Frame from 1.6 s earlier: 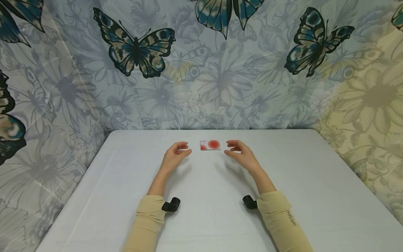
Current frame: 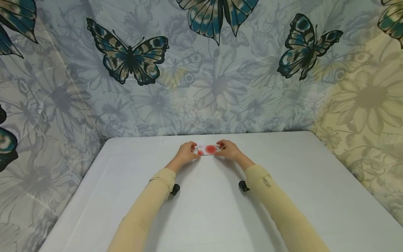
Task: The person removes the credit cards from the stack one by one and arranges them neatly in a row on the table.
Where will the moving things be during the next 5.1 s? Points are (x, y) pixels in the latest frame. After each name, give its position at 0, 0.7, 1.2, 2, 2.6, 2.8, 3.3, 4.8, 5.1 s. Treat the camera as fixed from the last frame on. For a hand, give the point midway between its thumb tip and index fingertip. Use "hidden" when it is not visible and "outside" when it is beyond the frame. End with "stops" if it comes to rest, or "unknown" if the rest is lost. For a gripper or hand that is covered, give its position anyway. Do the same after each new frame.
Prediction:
white card with red circles: (207, 150) (208, 150) (208, 149) (207, 149) (202, 154) (199, 158) (184, 167) (145, 173) (143, 173)
left hand: (203, 151) (205, 151) (205, 151) (205, 149) (199, 155) (196, 158) (181, 167) (142, 172) (140, 172)
right hand: (221, 149) (220, 150) (220, 150) (220, 149) (217, 154) (214, 158) (200, 167) (161, 174) (159, 173)

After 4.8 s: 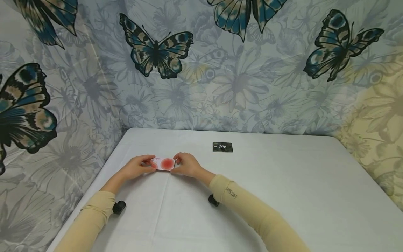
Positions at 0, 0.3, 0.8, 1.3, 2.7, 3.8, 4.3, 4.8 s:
left hand: (160, 163) (158, 163) (158, 163) (158, 164) (187, 171) (215, 177) (222, 174) (222, 165)
right hand: (178, 166) (175, 166) (175, 166) (176, 166) (193, 170) (226, 176) (235, 175) (237, 167)

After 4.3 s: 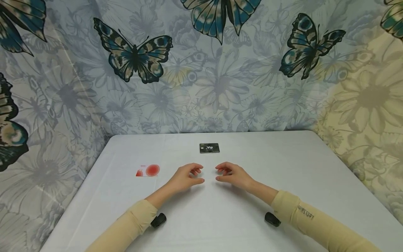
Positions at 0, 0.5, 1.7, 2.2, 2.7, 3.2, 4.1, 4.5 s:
left hand: (209, 174) (209, 166) (207, 153) (206, 149) (207, 149) stops
right hand: (222, 174) (223, 166) (225, 150) (223, 147) stops

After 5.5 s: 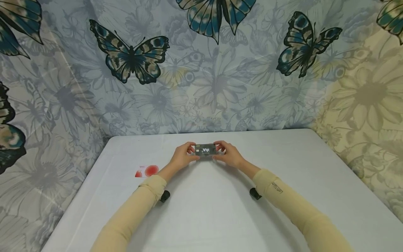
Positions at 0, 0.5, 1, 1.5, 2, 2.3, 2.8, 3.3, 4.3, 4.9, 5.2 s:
black VIP card: (205, 150) (202, 155) (197, 161) (191, 167) (183, 170) (179, 170) (173, 171) (168, 170) stops
left hand: (203, 151) (200, 156) (194, 162) (188, 169) (181, 173) (176, 172) (170, 172) (166, 171) (166, 172) (168, 171) (175, 169)
right hand: (219, 151) (217, 156) (212, 161) (206, 167) (198, 171) (194, 171) (188, 171) (184, 171) (184, 171) (185, 171) (187, 172)

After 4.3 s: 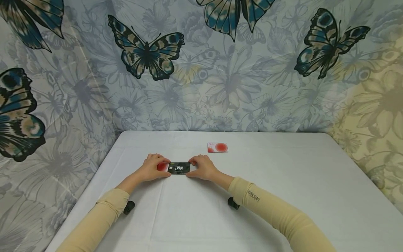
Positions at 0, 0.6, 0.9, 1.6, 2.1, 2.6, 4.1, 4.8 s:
left hand: (175, 169) (177, 168) (184, 167) (196, 172) (207, 172) (215, 170) (215, 152) (216, 150)
right hand: (193, 170) (194, 169) (197, 171) (211, 172) (218, 173) (225, 172) (234, 151) (231, 149)

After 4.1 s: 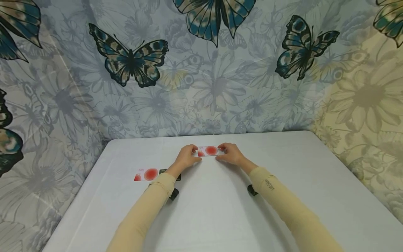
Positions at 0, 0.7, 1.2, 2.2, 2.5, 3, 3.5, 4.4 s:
white card with red circles: (208, 150) (208, 150) (208, 151) (208, 149) (207, 149) (207, 150) (207, 153) (204, 162)
left hand: (205, 155) (205, 152) (205, 153) (205, 150) (206, 150) (205, 151) (205, 154) (201, 163)
right hand: (223, 153) (221, 151) (220, 151) (220, 149) (220, 149) (220, 151) (221, 154) (219, 162)

